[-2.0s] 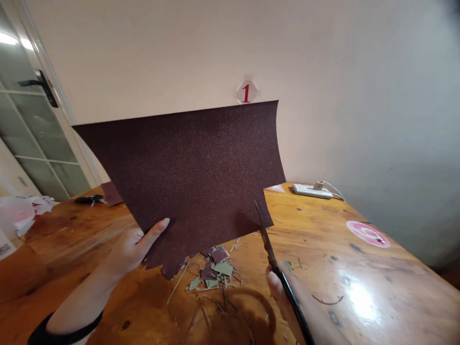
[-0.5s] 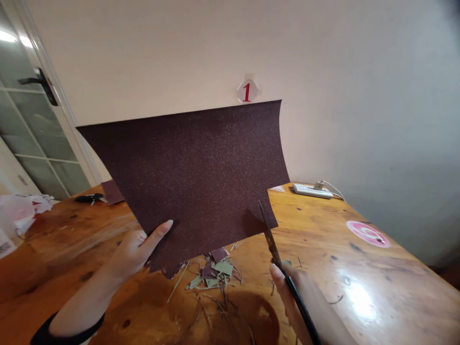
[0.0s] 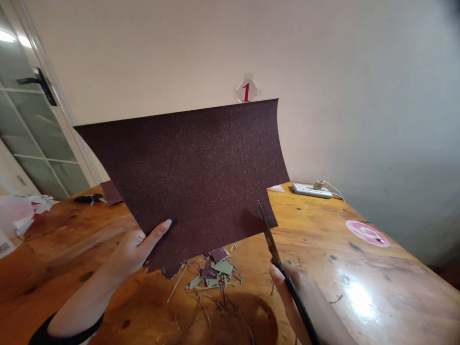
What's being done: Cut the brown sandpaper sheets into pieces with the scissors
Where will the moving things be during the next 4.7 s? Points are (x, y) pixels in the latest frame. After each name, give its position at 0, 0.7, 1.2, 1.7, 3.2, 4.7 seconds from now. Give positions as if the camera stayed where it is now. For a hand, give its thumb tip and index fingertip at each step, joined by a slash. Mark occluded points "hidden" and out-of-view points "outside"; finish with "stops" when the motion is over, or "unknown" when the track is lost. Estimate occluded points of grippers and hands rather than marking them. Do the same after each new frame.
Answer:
large brown sandpaper sheet: hidden (199, 177) (198, 176) (200, 184) (205, 184) (207, 184)
right hand: (266, 263)/(276, 293) (269, 260)/(281, 293) (266, 259)/(288, 289) (264, 262)/(276, 290) (270, 259)/(281, 291) (270, 259)/(281, 289)

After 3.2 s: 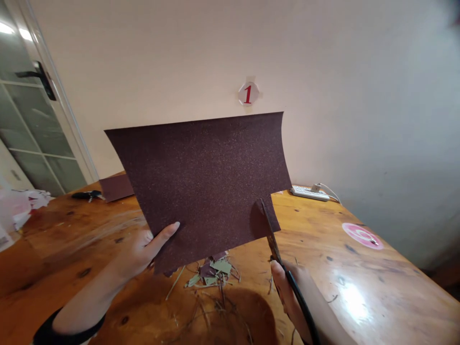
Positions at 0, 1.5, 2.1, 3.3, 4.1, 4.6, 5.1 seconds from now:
large brown sandpaper sheet: (206, 183) (208, 183) (209, 189) hidden (216, 196) (219, 209) (219, 206)
left hand: (176, 227)/(156, 256) (174, 228)/(156, 258) (181, 226)/(166, 251) unknown
right hand: (269, 258)/(279, 290) (269, 258)/(279, 288) (265, 256)/(279, 285) stops

